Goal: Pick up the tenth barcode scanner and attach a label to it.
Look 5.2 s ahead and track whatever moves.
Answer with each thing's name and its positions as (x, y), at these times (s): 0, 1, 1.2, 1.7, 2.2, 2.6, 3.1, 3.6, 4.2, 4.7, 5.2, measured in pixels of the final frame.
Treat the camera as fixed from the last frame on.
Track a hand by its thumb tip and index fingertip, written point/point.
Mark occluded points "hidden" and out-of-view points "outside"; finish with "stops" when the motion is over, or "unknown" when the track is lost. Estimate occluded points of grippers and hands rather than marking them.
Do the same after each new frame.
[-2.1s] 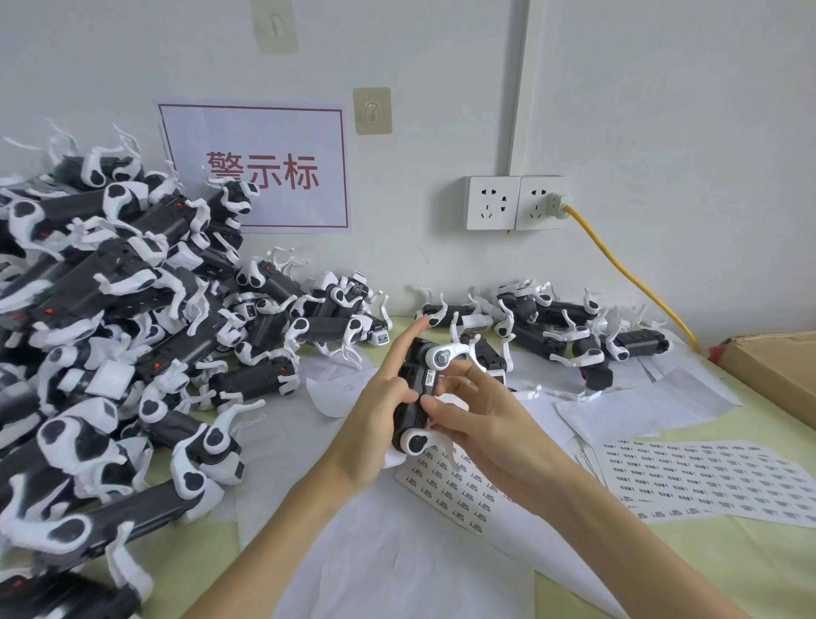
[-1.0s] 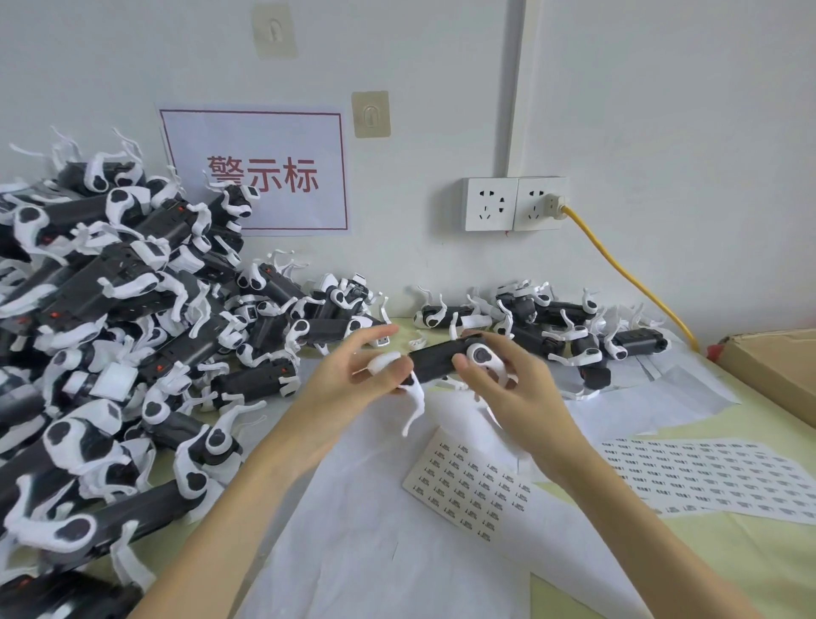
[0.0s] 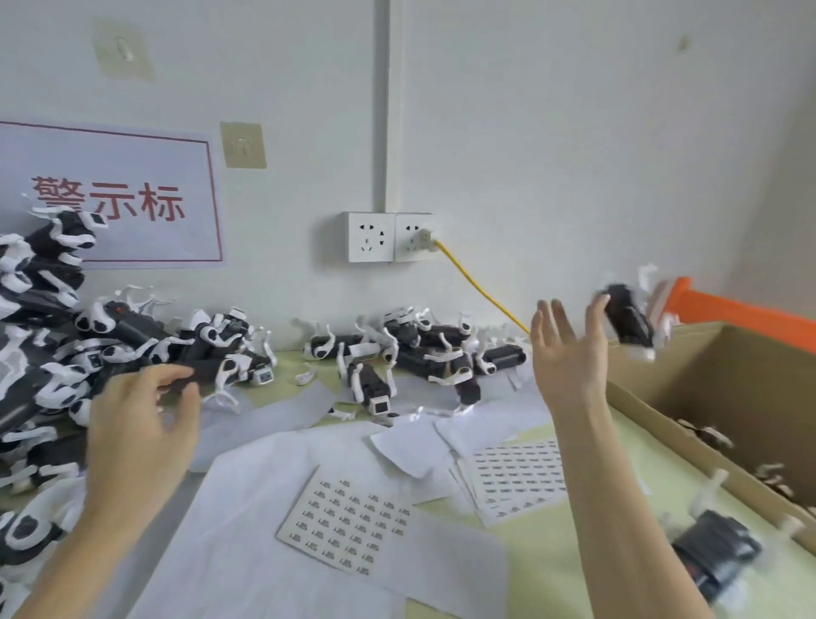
black and white robot-dog-shaped device: (198, 373) (197, 406) (201, 411) (210, 418) (262, 379) (315, 367) (307, 380) (314, 376) (305, 403) stops
left hand: (193, 398)/(200, 380) (157, 446)/(161, 420) (148, 451)/(164, 431) (175, 429)/(174, 405) (198, 386)/(212, 373) (286, 400)/(275, 353) (275, 384)/(271, 373) (321, 432)/(321, 376) (270, 376)/(272, 401) (275, 447)/(267, 377) (332, 414)/(284, 393)
right hand: (588, 299)/(572, 299) (326, 420)/(308, 432) (317, 433)/(301, 450) (305, 457)/(287, 469) (283, 438)/(314, 370) (335, 379)/(335, 385) (332, 388)/(326, 408) (325, 395)/(329, 411) (335, 388)/(319, 395) (325, 443)/(320, 372) (327, 431)/(305, 411)

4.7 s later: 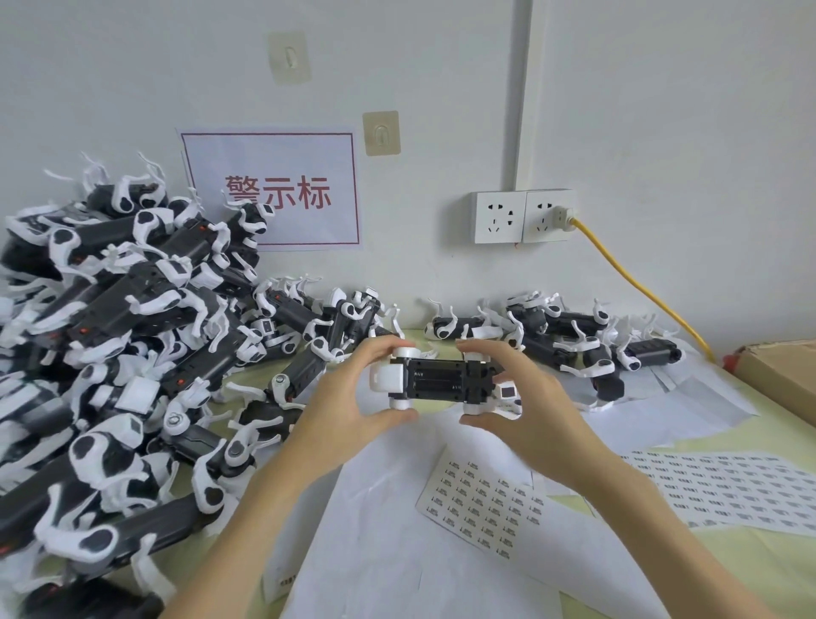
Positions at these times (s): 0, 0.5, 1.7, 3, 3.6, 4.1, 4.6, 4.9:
black and white robot-dog-shaped device: (437, 379) (444, 376) (449, 382) (392, 394) (382, 391) (379, 390) (375, 384) (360, 380)
partly used sheet of labels: (520, 531) (520, 531) (520, 531) (484, 478) (477, 471) (471, 470) (463, 459) (482, 486)
left hand: (414, 416)/(409, 350) (478, 392)/(427, 367) (422, 417)/(423, 351) (412, 390)/(425, 388) (417, 391)/(410, 409) (409, 388)/(404, 406) (406, 377)/(399, 381) (379, 387)/(366, 359)
right hand: (461, 420)/(459, 350) (460, 408)/(443, 386) (467, 417)/(466, 354) (447, 421)/(442, 417) (452, 413)/(437, 403) (458, 407)/(441, 396) (451, 396)/(449, 395) (457, 393)/(456, 391)

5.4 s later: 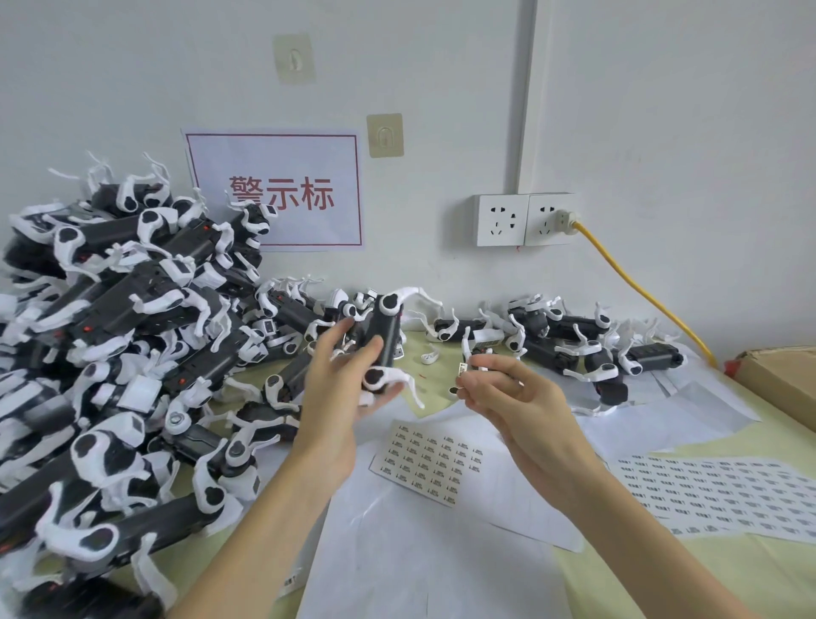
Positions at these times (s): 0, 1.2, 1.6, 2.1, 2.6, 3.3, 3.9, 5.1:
black and white robot-dog-shaped device: (380, 340) (448, 399) (449, 400) (451, 403) (452, 406) (451, 401) (452, 400) (439, 399)
left hand: (378, 339)/(365, 314) (461, 402)/(451, 344) (458, 404)/(450, 344) (460, 408)/(454, 346) (461, 410)/(457, 351) (459, 398)/(449, 342) (458, 399)/(458, 335) (433, 388)/(455, 340)
right hand: (468, 380)/(470, 365) (464, 389)/(471, 365) (466, 390)/(469, 369) (467, 393)/(470, 373) (467, 399)/(466, 389) (460, 389)/(452, 402) (456, 404)/(457, 392) (457, 393)/(457, 394)

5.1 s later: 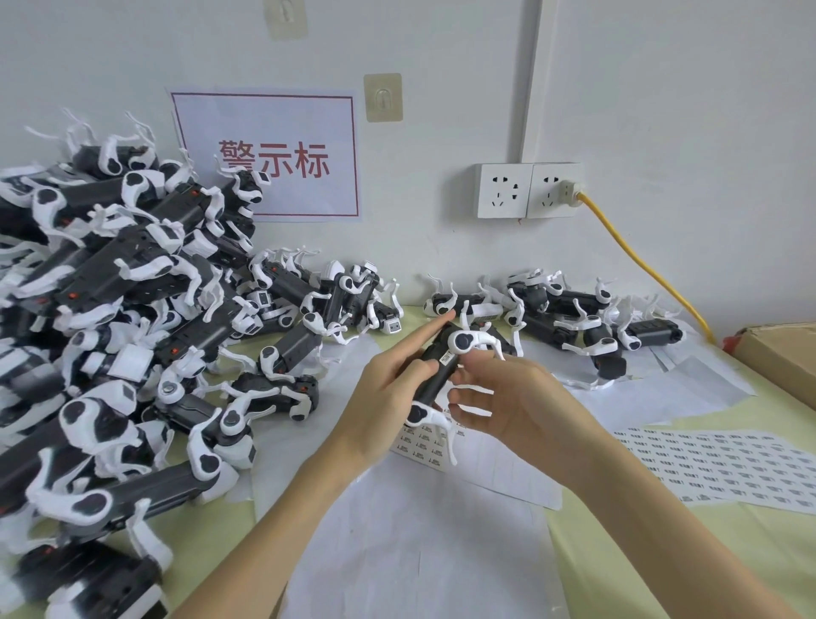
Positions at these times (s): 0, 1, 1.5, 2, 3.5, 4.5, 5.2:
black and white robot-dog-shaped device: (437, 370) (420, 388) (415, 396) (455, 355) (696, 237) hidden hidden
black and white robot-dog-shaped device: (272, 393) (272, 393) (272, 393) (272, 393) hidden (303, 331) (416, 349)
partly used sheet of labels: (469, 457) (469, 457) (469, 457) (469, 457) (469, 457) (434, 439) (458, 447)
left hand: (430, 359)/(454, 310) (381, 317)/(430, 363) (378, 315)/(425, 363) (441, 394)/(427, 321) (348, 361)/(334, 348) (315, 315)/(314, 311) (369, 317)/(387, 316)
right hand: (456, 364)/(455, 364) (430, 384)/(436, 390) (422, 422)/(424, 370) (458, 388)/(478, 334) (730, 263)/(665, 261) (439, 406)/(423, 401) (427, 386)/(443, 352)

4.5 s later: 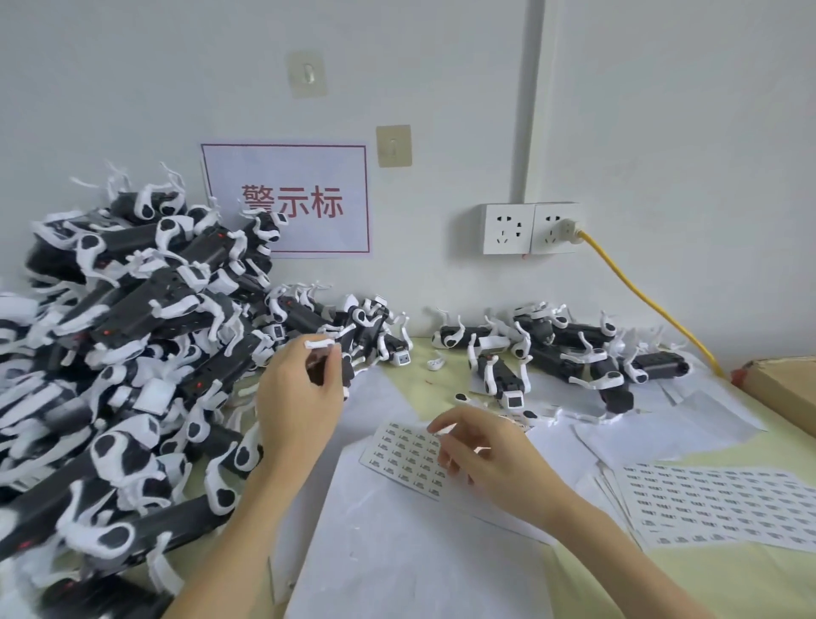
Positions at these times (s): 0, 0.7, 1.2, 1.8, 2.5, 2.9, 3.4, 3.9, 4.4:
black and white robot-dog-shaped device: (319, 366) (429, 384) (460, 389) (479, 391) (456, 410) (440, 398) (460, 392) (461, 388) (431, 364)
partly used sheet of labels: (446, 475) (469, 483) stops
left hand: (330, 350)/(328, 346) (381, 353)/(398, 352) (455, 385)/(453, 380) (460, 419)/(486, 389) (436, 371)/(435, 396) (425, 356)/(416, 380) (488, 399)/(465, 366) (457, 420)/(441, 357) (408, 360)/(421, 348)
right hand: (449, 439)/(434, 435) (437, 421)/(452, 386) (494, 363)/(479, 400) (489, 365)/(452, 414) (464, 396)/(447, 403) (470, 398)/(446, 405) (463, 422)/(445, 394) (467, 409)/(473, 359) (498, 372)/(480, 356)

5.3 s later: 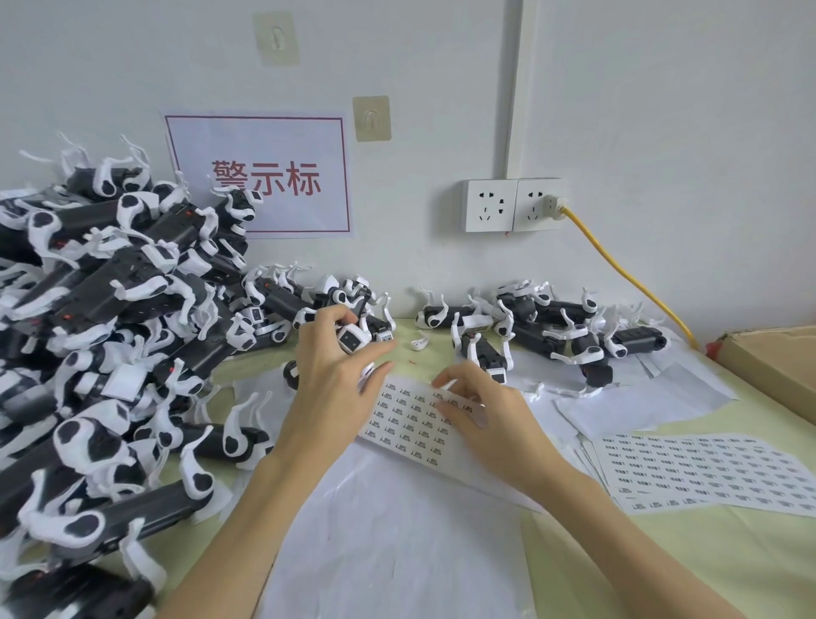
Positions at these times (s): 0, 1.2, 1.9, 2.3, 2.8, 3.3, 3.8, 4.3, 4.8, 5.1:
black and white robot-dog-shaped device: (342, 334) (365, 366) (362, 362) (342, 326) (439, 347) (427, 382) stops
partly used sheet of labels: (446, 440) (441, 463) (438, 466) (440, 482) stops
small white printed label: hidden hidden (423, 404) (445, 373) (471, 338) (448, 360) (441, 366) stops
left hand: (384, 362)/(390, 347) (398, 395)/(394, 406) (392, 392)/(391, 402) (331, 304)/(320, 265) (444, 353)/(416, 366) (454, 379)/(434, 316) (451, 387)/(428, 309) (453, 378)/(430, 306) stops
right hand: (440, 403)/(437, 387) (437, 413)/(418, 402) (438, 410)/(431, 406) (452, 375)/(449, 376) (476, 353)/(464, 345) (455, 360)/(445, 361) (448, 364)/(437, 371) stops

